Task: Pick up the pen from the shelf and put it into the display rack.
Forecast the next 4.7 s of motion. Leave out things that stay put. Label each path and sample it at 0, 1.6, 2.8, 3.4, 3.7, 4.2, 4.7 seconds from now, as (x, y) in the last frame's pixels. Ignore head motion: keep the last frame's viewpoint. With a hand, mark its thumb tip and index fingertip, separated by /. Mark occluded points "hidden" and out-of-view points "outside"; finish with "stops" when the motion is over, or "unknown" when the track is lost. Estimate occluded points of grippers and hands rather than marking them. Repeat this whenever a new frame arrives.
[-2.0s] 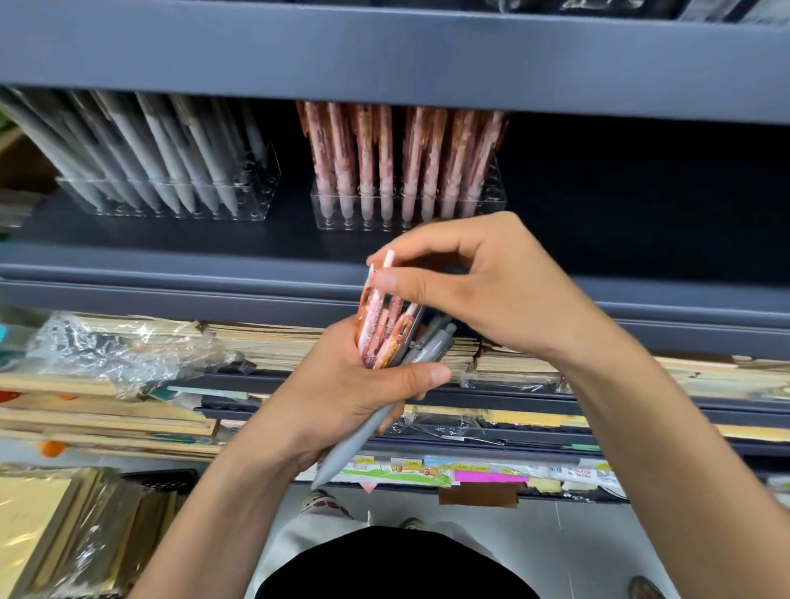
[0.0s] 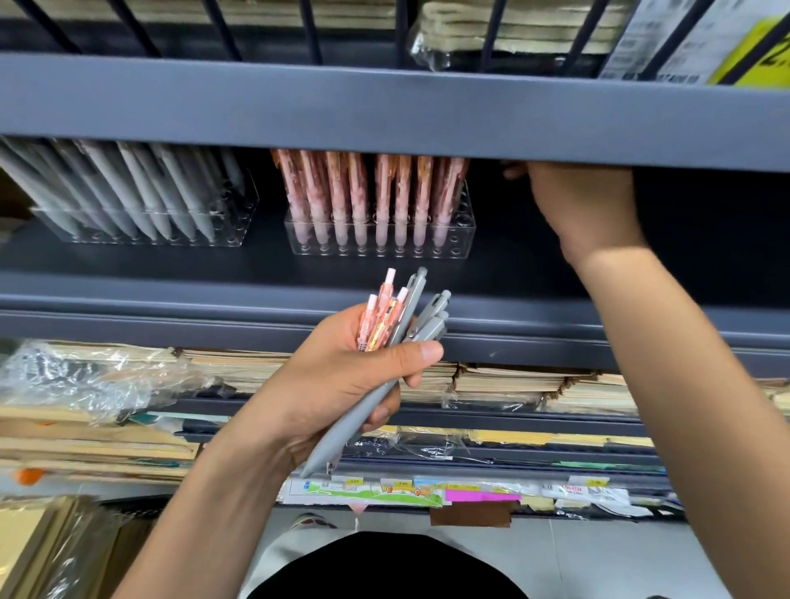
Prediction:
pink patterned pen: (389, 321) hidden hidden (406, 381) (487, 256) (520, 178) (470, 180)
pink patterned pen: (367, 325) hidden hidden (386, 379) (367, 396) (367, 397) (356, 399)
gray click pen: (377, 364) hidden hidden (373, 460) (372, 418) (375, 420) (370, 415)
gray click pen: (430, 327) hidden hidden (441, 392) (418, 396) stops
gray click pen: (428, 312) hidden hidden (429, 387) (418, 377) (417, 377) (411, 381)

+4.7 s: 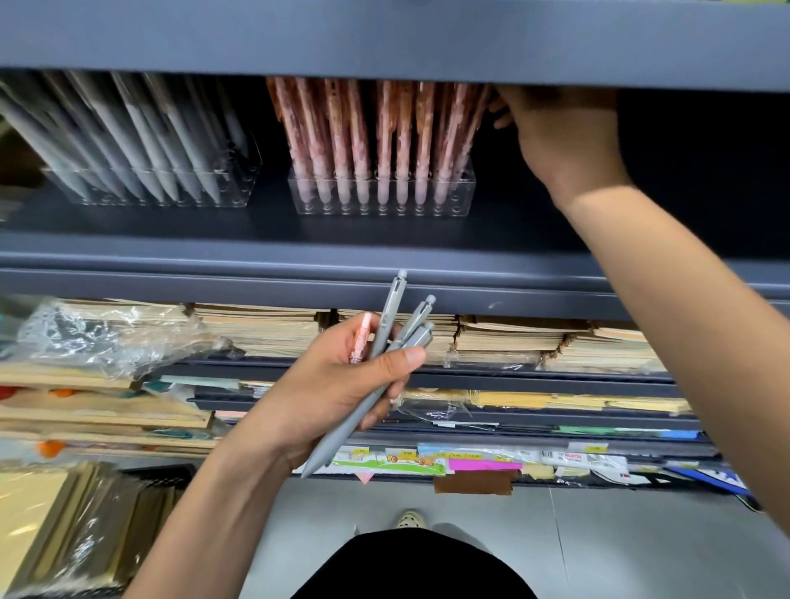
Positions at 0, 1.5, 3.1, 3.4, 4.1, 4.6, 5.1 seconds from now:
pink patterned pen: (360, 341) (308, 292) outside outside (54, 306) (71, 321) (57, 351)
gray click pen: (374, 356) (340, 268) hidden hidden hidden hidden hidden
gray click pen: (416, 338) (319, 348) (15, 349) (17, 328) (95, 299) (189, 117) (221, 130)
gray click pen: (412, 324) (367, 297) (49, 377) (45, 380) (120, 350) (117, 357) (109, 361)
left hand: (429, 355)/(408, 362) (374, 314)/(358, 313) (40, 308)/(83, 313) (19, 314)/(79, 343) (101, 316)/(122, 322) (99, 300)/(134, 322) (99, 318)/(102, 317)
right hand: (493, 75)/(495, 95) (371, 213)/(360, 209) unknown

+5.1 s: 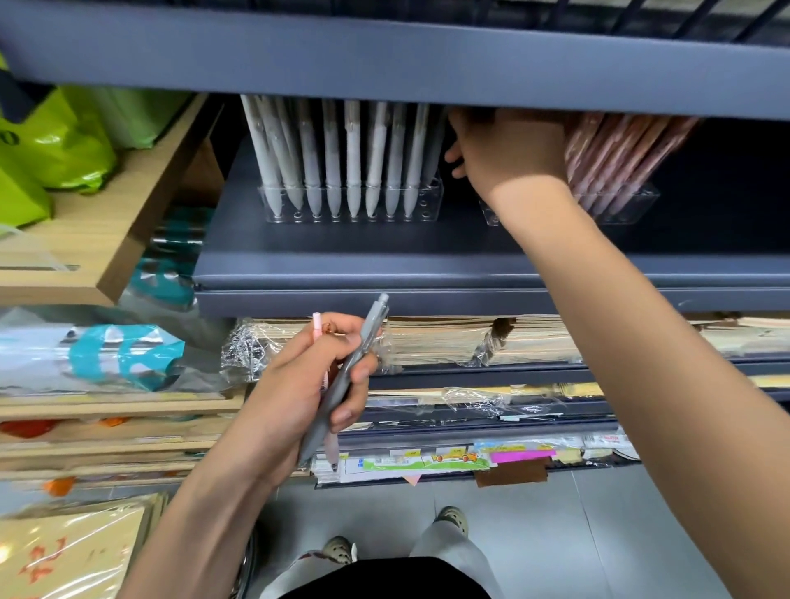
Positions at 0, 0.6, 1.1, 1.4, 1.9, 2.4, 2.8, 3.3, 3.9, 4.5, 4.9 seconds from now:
pink patterned pen: (323, 371) (298, 385) (328, 389) (309, 381) (289, 367) (284, 353) (362, 319) (650, 273) outside (730, 166) (718, 166)
gray click pen: (344, 378) (338, 375) (453, 242) (487, 147) (461, 152) (437, 156) (438, 162) (438, 162) hidden hidden hidden
left hand: (354, 336)/(363, 334) (341, 349)/(330, 355) (351, 313)/(371, 344) (314, 337)/(327, 345) (298, 327)/(316, 332) (306, 340)/(313, 334) (363, 338)/(364, 314) (569, 314)/(566, 283) (610, 272)/(591, 245) (578, 282)/(562, 249) (576, 283)/(562, 248)
right hand: (453, 95)/(448, 116) (416, 229)/(412, 242) (516, 191)/(505, 193) (565, 157)/(560, 163) unknown

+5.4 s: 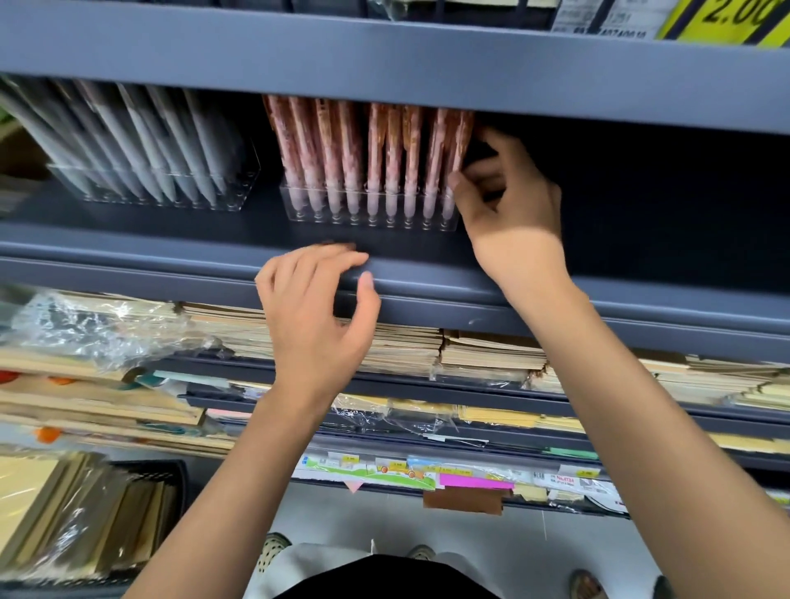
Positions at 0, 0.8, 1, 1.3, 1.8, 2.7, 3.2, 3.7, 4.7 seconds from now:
left hand: (362, 272)/(363, 255) (444, 162)/(435, 184) (435, 169)/(430, 191) (432, 164)/(427, 166) (438, 155)/(433, 159) (413, 166)/(411, 169) (417, 163)/(412, 161) (382, 165)/(371, 168) (387, 168)/(386, 171)
right hand: (454, 173)/(476, 130) (453, 189)/(457, 187) (456, 185)/(456, 181) (453, 185)/(457, 183) (453, 189)/(457, 180) (450, 185)/(453, 177) (450, 185)/(456, 180) (451, 187)/(456, 180) (449, 182)/(451, 173)

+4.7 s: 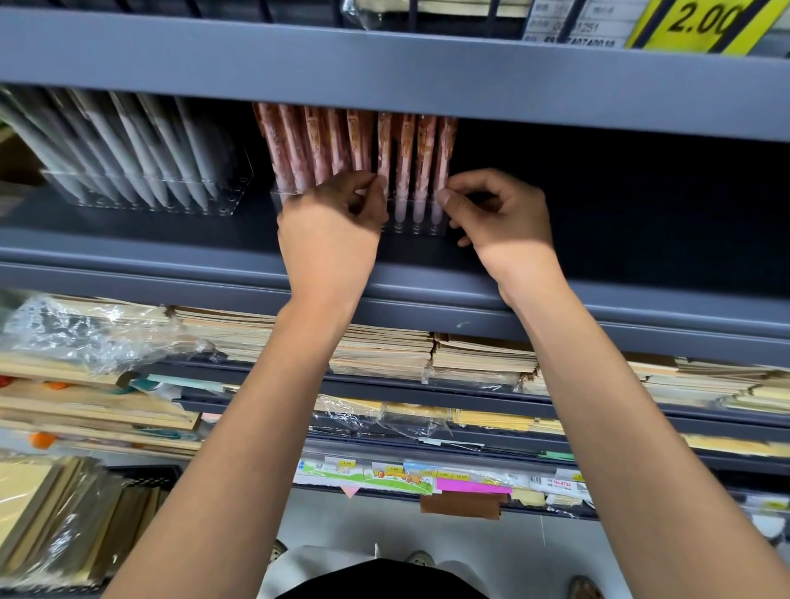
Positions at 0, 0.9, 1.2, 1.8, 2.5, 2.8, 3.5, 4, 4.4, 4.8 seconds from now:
left hand: (375, 172)/(375, 176) (423, 177)/(421, 186) (425, 175)/(419, 186) (421, 175)/(419, 184) (417, 176)/(419, 187) (416, 181)/(417, 190) (326, 186)/(331, 182) (337, 171)/(339, 197) (338, 171)/(329, 201) (339, 167)/(341, 177)
right hand: (437, 186)/(438, 177) (442, 194)/(448, 187) (443, 193)/(447, 186) (441, 194)/(446, 189) (444, 194)/(446, 188) (442, 192)/(447, 185) (382, 190)/(387, 189) (382, 194)/(387, 191) (381, 196)/(384, 184) (375, 174)/(383, 186)

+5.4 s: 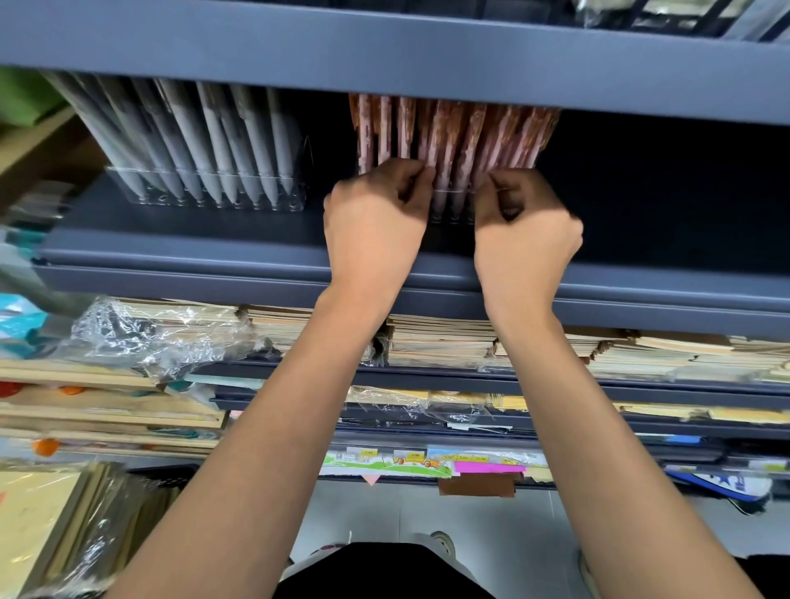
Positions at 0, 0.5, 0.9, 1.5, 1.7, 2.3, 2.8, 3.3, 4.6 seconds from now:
left hand: (427, 161)/(421, 165) (423, 163)/(418, 170) (396, 163)/(388, 166) (411, 160)/(410, 171) (408, 155)/(407, 169) (402, 155)/(398, 181) (388, 147)/(377, 158) (376, 157)/(373, 156) (389, 146)/(376, 146)

